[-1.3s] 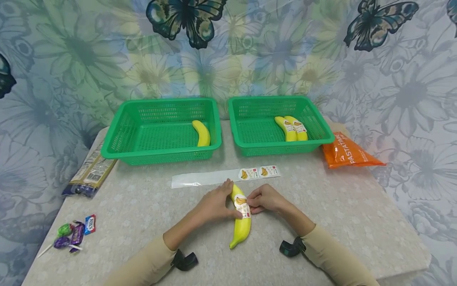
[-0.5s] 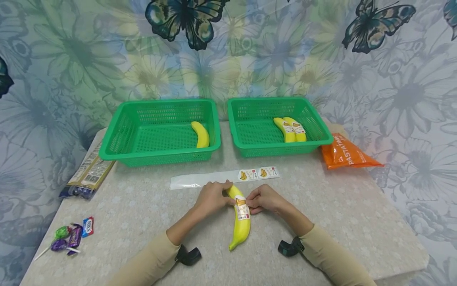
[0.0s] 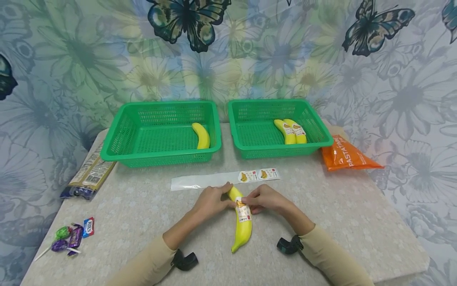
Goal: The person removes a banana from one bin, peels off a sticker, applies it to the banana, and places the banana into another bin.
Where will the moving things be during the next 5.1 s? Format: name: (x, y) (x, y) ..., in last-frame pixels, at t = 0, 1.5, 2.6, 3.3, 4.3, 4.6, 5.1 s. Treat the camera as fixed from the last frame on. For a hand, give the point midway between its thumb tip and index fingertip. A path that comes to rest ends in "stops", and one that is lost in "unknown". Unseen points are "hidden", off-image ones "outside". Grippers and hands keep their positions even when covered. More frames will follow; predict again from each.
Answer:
yellow banana: (243, 219) (242, 219) (277, 129) (272, 124) (274, 134) stops
left hand: (230, 194) (242, 133) stops
right hand: (237, 203) (232, 205) (271, 119) (266, 114) (269, 128) stops

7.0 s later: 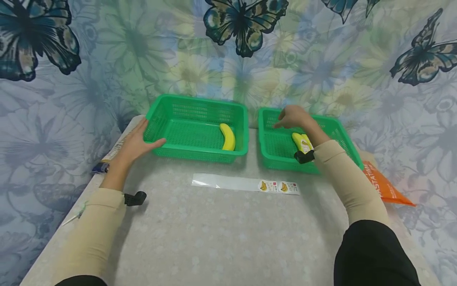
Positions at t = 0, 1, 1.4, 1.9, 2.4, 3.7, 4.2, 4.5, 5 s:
yellow banana: (228, 137) (228, 137) (226, 139) (226, 138) (228, 128) (260, 205) (262, 223) stops
right hand: (270, 127) (219, 129) (217, 132) (217, 132) (221, 119) (250, 190) (253, 211) (252, 206) (253, 207)

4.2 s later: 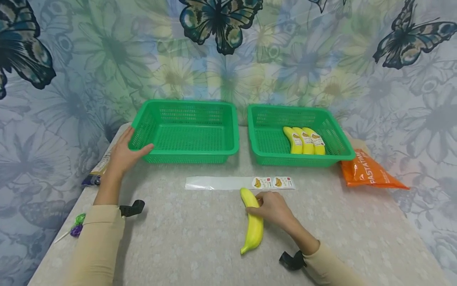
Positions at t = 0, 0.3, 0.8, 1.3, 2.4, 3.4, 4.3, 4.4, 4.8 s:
white banana-print sticker: (261, 183) (261, 183) (261, 183) (261, 183) (261, 183) (259, 183) (272, 181) stops
right hand: (245, 209) (244, 204) (245, 205) (245, 204) (251, 190) (253, 182) (265, 177) (268, 174) (268, 174)

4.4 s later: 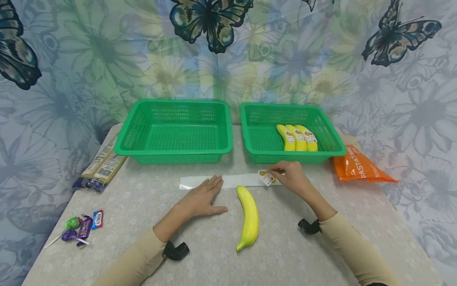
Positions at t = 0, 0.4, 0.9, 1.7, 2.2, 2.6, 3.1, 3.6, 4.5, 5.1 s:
white banana-print sticker: (267, 177) (266, 178) (264, 187) (253, 210) stops
left hand: (219, 194) (219, 192) (236, 206) unknown
right hand: (262, 172) (262, 171) (262, 180) (250, 202) (249, 204) (249, 204) (248, 204) (249, 204) (252, 210) (249, 205)

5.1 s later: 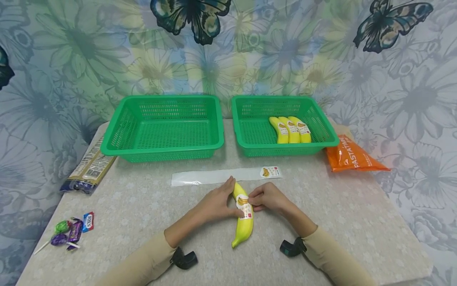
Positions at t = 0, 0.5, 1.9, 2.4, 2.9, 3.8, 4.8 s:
yellow banana: (244, 214) (245, 214) (247, 214) (247, 215) (251, 217) (278, 114) hidden
white banana-print sticker: (243, 207) (245, 208) (246, 207) (246, 207) (249, 211) (277, 108) hidden
left hand: (234, 195) (233, 191) (240, 137) (242, 131) stops
right hand: (242, 201) (242, 201) (238, 202) (237, 203) (240, 203) (266, 103) unknown

